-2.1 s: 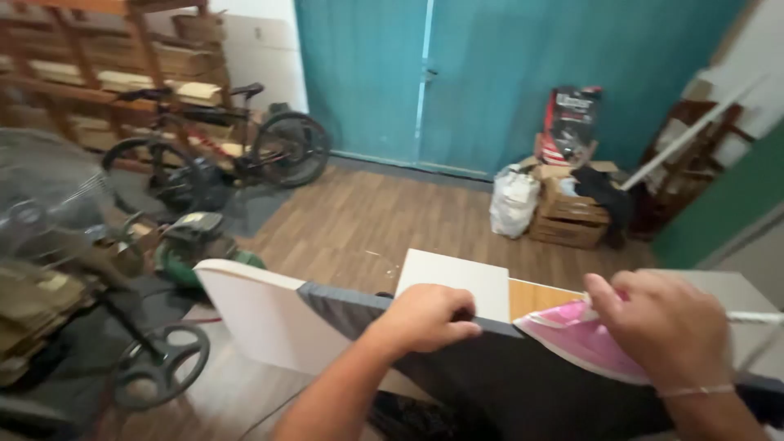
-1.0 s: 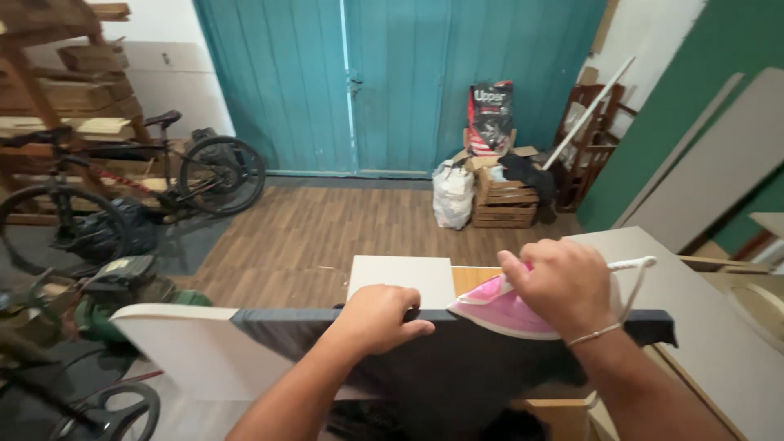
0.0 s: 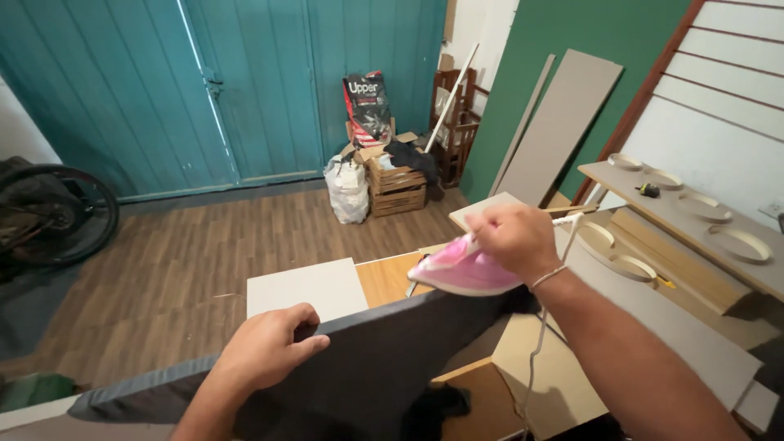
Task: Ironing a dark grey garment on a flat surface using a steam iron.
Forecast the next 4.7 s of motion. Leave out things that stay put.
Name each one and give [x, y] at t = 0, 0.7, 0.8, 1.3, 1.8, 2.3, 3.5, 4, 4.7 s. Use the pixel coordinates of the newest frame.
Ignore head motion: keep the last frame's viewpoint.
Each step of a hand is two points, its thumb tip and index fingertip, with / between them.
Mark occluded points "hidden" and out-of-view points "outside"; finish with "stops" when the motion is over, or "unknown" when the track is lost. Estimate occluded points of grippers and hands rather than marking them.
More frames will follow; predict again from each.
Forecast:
pink and white steam iron: [473, 268] [522, 261] [519, 263] [509, 262] [513, 264] [512, 263] [572, 232] [560, 245] [511, 261]
left hand: [324, 342]/[308, 335] [320, 342]/[309, 337] [319, 344]/[308, 337] [320, 342]/[308, 334] [319, 345]/[304, 339] [451, 307]/[438, 288] [507, 273]/[489, 275] [495, 277]/[479, 275] [378, 320]/[358, 318]
right hand: [473, 214]/[485, 245] [516, 214]/[532, 238] [511, 218]/[533, 241] [494, 221]/[529, 240] [497, 222]/[525, 238] [497, 225]/[523, 234] [573, 186]/[591, 209] [546, 207]/[570, 219] [495, 222]/[522, 239]

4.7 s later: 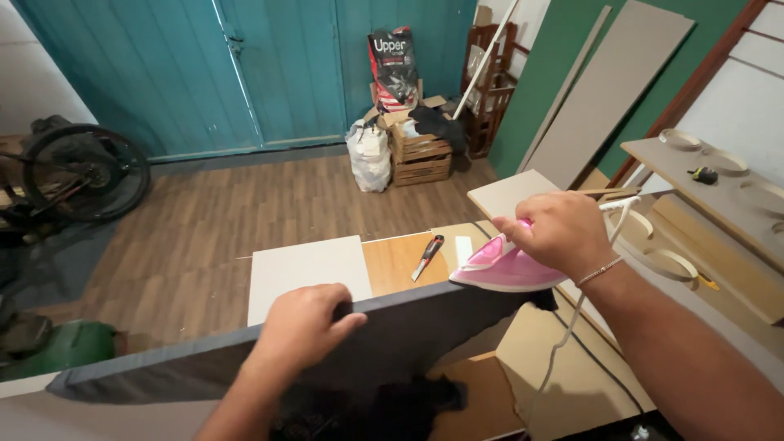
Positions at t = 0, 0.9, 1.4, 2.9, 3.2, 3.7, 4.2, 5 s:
pink and white steam iron: [514, 263] [502, 265] [490, 266] [509, 258] stops
left hand: [360, 319]/[340, 314] [320, 329]/[303, 325] [273, 337]/[260, 330] [263, 338]/[245, 332] [261, 339]/[242, 335] [262, 340]/[245, 335] [263, 342]/[245, 334] [264, 335]/[244, 329]
right hand: [499, 218]/[531, 238] [489, 217]/[520, 239] [478, 220]/[507, 236] [497, 209]/[526, 228] [497, 208]/[524, 226] [501, 209]/[530, 228] [500, 211]/[527, 227] [498, 208]/[522, 229]

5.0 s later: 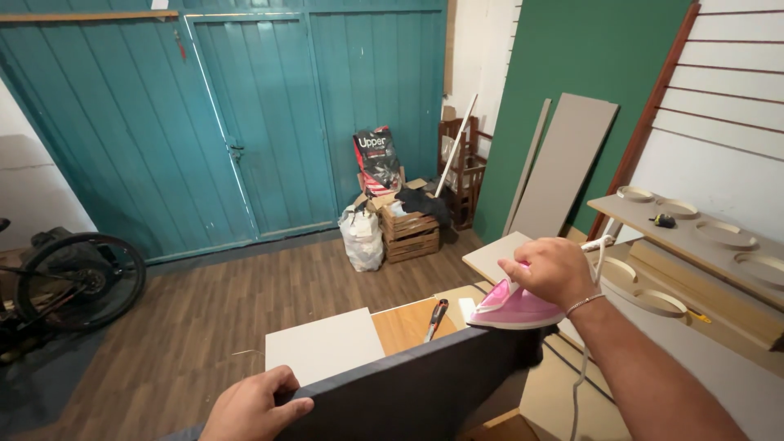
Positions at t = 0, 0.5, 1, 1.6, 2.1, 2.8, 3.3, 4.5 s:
pink and white steam iron: [521, 304] [520, 304] [521, 305] [523, 305] [526, 305] [525, 305] [493, 318] [473, 324]
right hand: [504, 260]/[528, 277] [503, 261]/[528, 276] [506, 260]/[532, 277] [507, 261]/[531, 276] [507, 262]/[535, 275] [508, 261]/[533, 275] [470, 272]/[501, 290] [447, 277]/[475, 289]

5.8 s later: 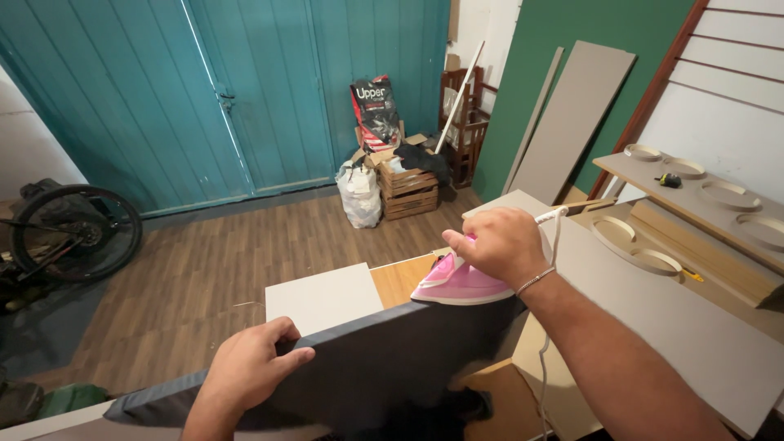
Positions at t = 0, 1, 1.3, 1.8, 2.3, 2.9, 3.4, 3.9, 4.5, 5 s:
pink and white steam iron: [470, 279] [470, 280] [468, 281] [468, 282] [468, 283] [468, 285] [468, 286] [472, 287] [416, 303] [410, 300]
right hand: [449, 233]/[476, 246] [448, 234]/[475, 247] [447, 236]/[474, 246] [447, 235]/[476, 250] [448, 237]/[475, 250] [448, 237]/[475, 251] [449, 238]/[476, 253] [451, 240]/[478, 255] [388, 254]/[417, 263] [381, 252]/[412, 262]

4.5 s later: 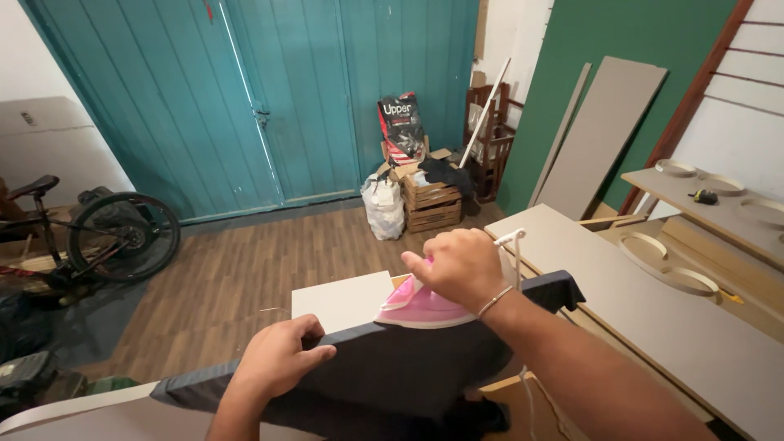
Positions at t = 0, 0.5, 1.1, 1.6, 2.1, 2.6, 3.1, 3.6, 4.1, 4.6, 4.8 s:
left hand: [330, 351]/[315, 344] [330, 349]/[315, 341] [330, 346]/[314, 340] [329, 346]/[314, 341] [329, 348]/[316, 342] [330, 349]/[316, 342] [331, 349]/[314, 343] [330, 349]/[314, 345] [332, 350]/[314, 346] [287, 360]/[280, 355] [273, 364]/[261, 361]
right hand: [407, 255]/[435, 265] [401, 253]/[430, 264] [400, 253]/[429, 262] [399, 254]/[428, 263] [400, 255]/[427, 263] [400, 255]/[428, 264] [400, 255]/[429, 263] [401, 256]/[429, 264] [401, 256]/[429, 264] [397, 260]/[427, 273] [391, 260]/[422, 275]

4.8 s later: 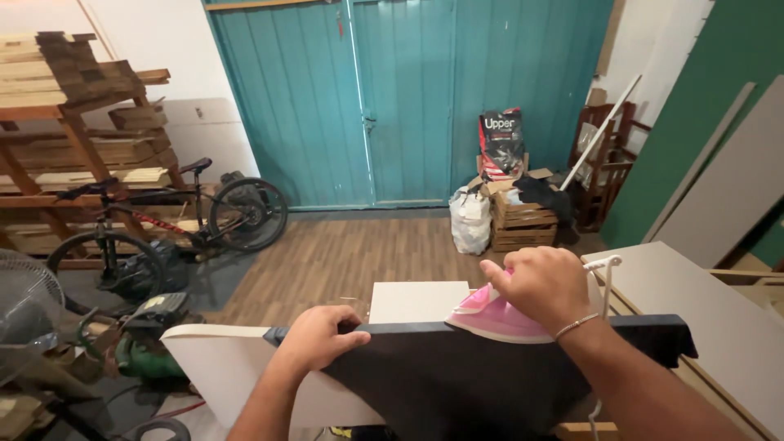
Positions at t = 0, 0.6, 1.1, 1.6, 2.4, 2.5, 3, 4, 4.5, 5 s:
pink and white steam iron: [510, 315] [444, 312] [438, 310] [434, 308] [438, 310] stops
right hand: [487, 265]/[516, 286] [417, 262]/[447, 276] [412, 260]/[442, 276] [409, 261]/[440, 272] [415, 263]/[447, 278] stops

